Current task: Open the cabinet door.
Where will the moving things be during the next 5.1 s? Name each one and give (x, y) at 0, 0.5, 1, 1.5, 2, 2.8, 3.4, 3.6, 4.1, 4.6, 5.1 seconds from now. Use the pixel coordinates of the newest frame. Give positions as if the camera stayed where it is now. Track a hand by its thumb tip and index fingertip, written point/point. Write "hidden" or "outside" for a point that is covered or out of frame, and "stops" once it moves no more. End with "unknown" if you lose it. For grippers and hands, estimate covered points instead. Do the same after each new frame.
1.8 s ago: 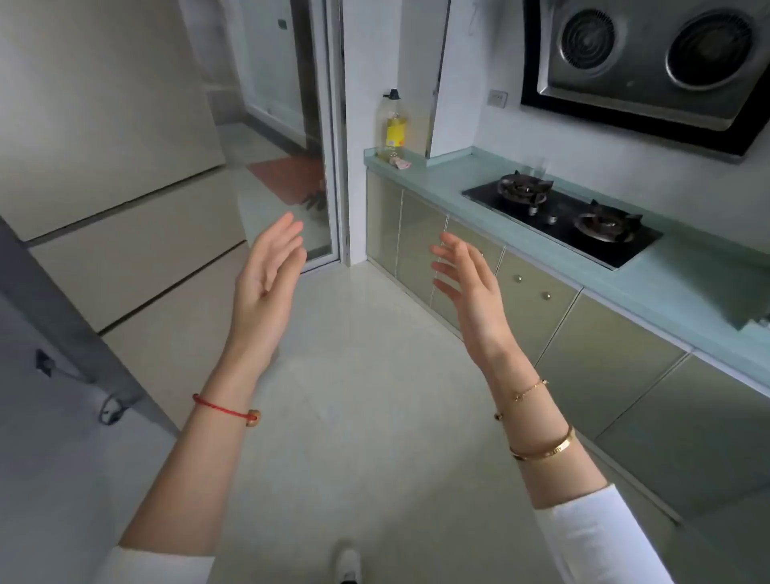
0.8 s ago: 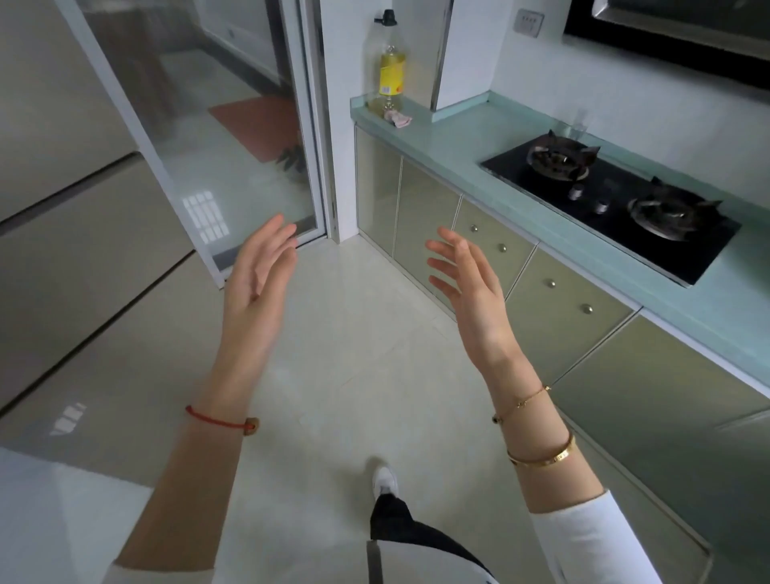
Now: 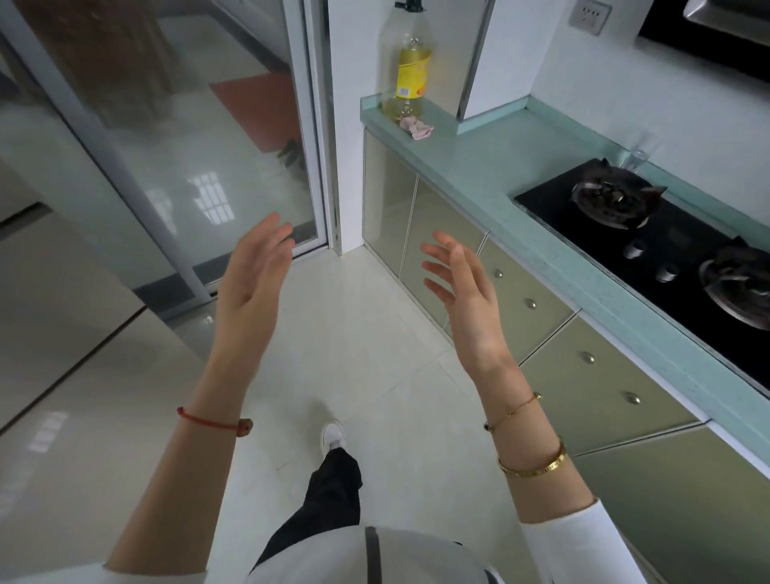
olive-green cabinet door: (389, 202) (389, 202) (389, 202) (389, 202) (389, 202) (389, 202) (389, 202) (387, 201) (381, 201) (366, 204) (341, 200)
left hand: (286, 247)/(281, 218) (288, 116)/(289, 94) (305, 78)/(305, 66) (340, 54)/(343, 46) (348, 53)/(358, 53) (375, 159)/(382, 152) (401, 166)/(403, 160) (402, 163)/(405, 162) (392, 166)/(395, 164) (358, 175)/(361, 164) (324, 187)/(319, 174)
right hand: (456, 248)/(434, 235) (403, 132)/(392, 128) (391, 89)/(384, 89) (407, 69)/(402, 70) (398, 78)/(395, 75) (402, 174)/(400, 167) (415, 177)/(416, 173) (414, 172)/(411, 170) (407, 175)/(410, 176) (368, 178)/(370, 172) (322, 172)/(325, 164)

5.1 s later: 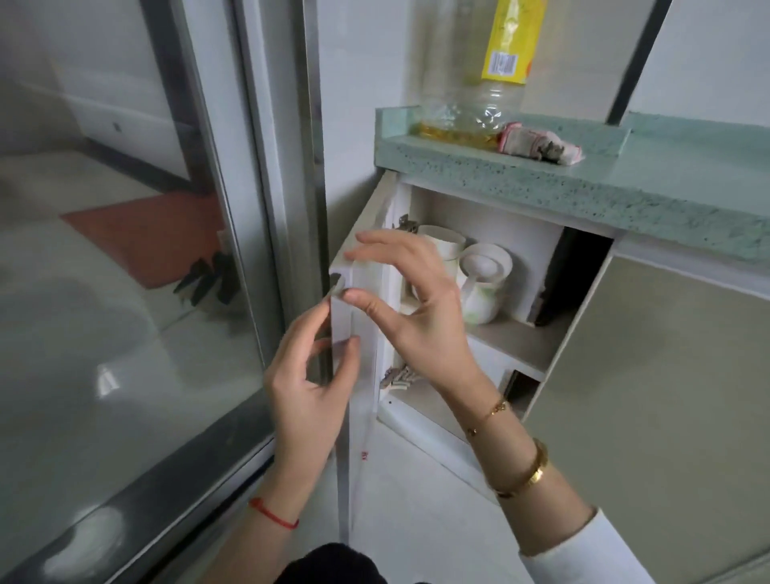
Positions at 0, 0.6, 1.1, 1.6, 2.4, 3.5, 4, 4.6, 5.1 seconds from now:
olive-green cabinet door: (363, 355) (320, 327) (317, 322) (290, 408) stops
olive-green cabinet door: (650, 421) (650, 421) (650, 421) (650, 421) (701, 428) (740, 552) outside outside outside
left hand: (354, 339)/(331, 296) (227, 303)/(196, 261) (215, 295)/(183, 262) (389, 317)/(388, 292) (613, 306)/(597, 268) (726, 530)/(742, 481) outside unknown
right hand: (349, 286)/(356, 256) (207, 244)/(203, 222) (210, 244)/(207, 206) (407, 257)/(407, 231) (643, 274)/(666, 241) outside unknown

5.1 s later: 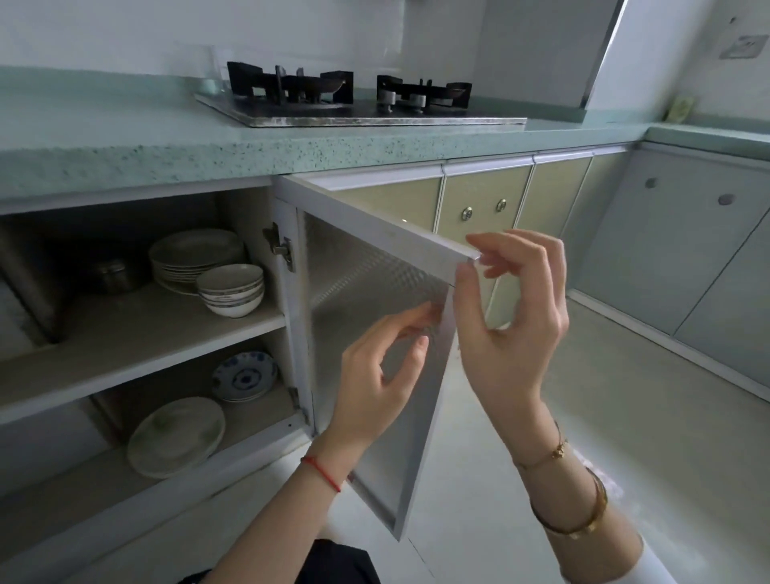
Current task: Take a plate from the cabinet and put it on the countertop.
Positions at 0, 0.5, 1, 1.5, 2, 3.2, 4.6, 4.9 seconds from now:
olive-green cabinet door: (371, 349) (418, 395) stops
white plate with green leaf pattern: (176, 435) (176, 435) (176, 435) (183, 437) (189, 438) (170, 470) outside outside
left hand: (419, 336)/(427, 309) (159, 345)/(166, 311) (113, 427)/(103, 416) (142, 456)/(120, 452) (147, 467)/(139, 455) (78, 500)/(62, 485) unknown
right hand: (473, 258)/(474, 243) (245, 308)/(240, 294) (207, 383)/(209, 379) (220, 416)/(217, 417) (220, 424)/(220, 422) (219, 427)/(221, 422) unknown

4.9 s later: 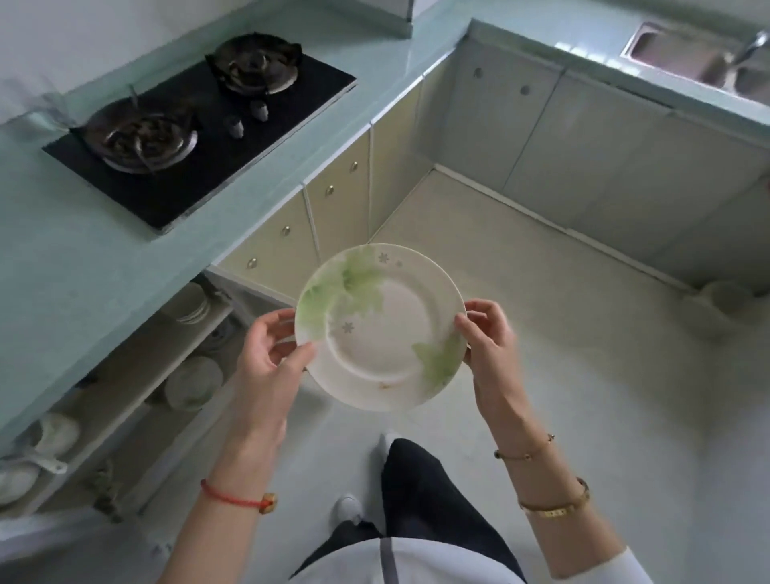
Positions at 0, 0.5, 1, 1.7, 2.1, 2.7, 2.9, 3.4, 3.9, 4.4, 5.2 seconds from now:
white plate with green leaf pattern: (380, 326) (503, 181) (539, 74) outside outside outside outside outside outside stops
left hand: (315, 347)/(298, 313) (443, 186)/(441, 155) (492, 77)/(492, 50) outside outside outside outside outside outside outside outside
right hand: (456, 318)/(454, 313) (567, 185)/(570, 179) (592, 79)/(594, 72) outside outside outside outside outside outside outside outside

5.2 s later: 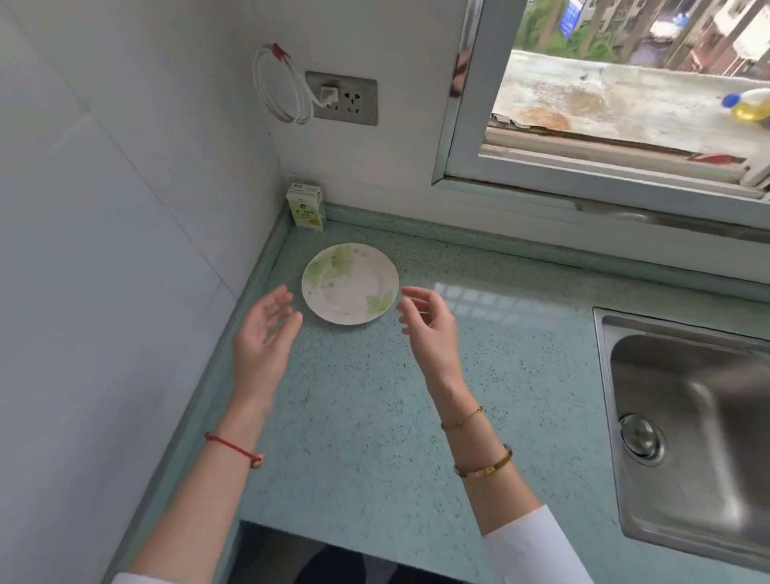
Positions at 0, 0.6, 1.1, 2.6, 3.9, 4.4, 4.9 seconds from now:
left hand: (299, 313)/(285, 287) outside unknown
right hand: (405, 300)/(402, 291) (392, 547)/(372, 527) unknown

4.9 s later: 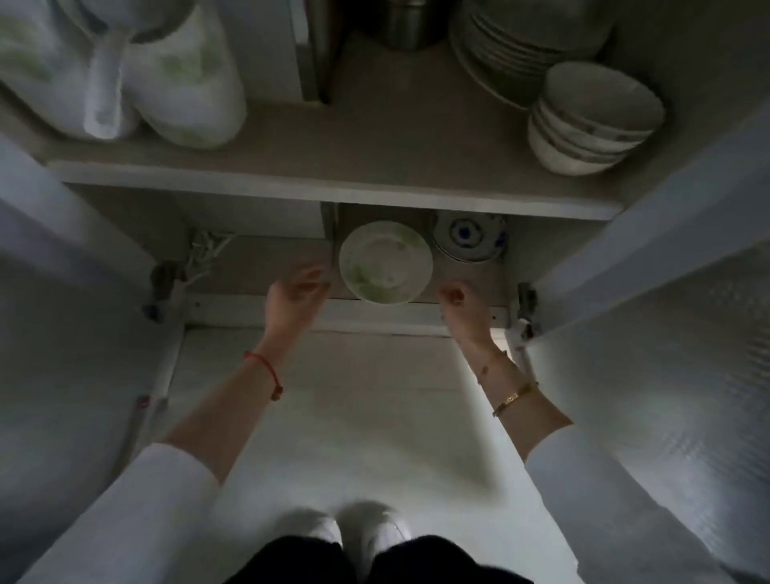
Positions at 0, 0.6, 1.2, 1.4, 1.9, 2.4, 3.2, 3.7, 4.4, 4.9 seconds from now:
white plate with green leaf pattern: (385, 263) (386, 264) (387, 269) (382, 273) (369, 319) hidden hidden hidden hidden hidden
left hand: (328, 286)/(323, 270) (357, 271)/(350, 255) (349, 280)/(353, 272) (341, 283)/(350, 262) (295, 341)/(291, 303) unknown
right hand: (437, 292)/(437, 291) (427, 276)/(430, 270) (429, 272)/(434, 270) (428, 281)/(434, 276) (446, 327)/(454, 317) unknown

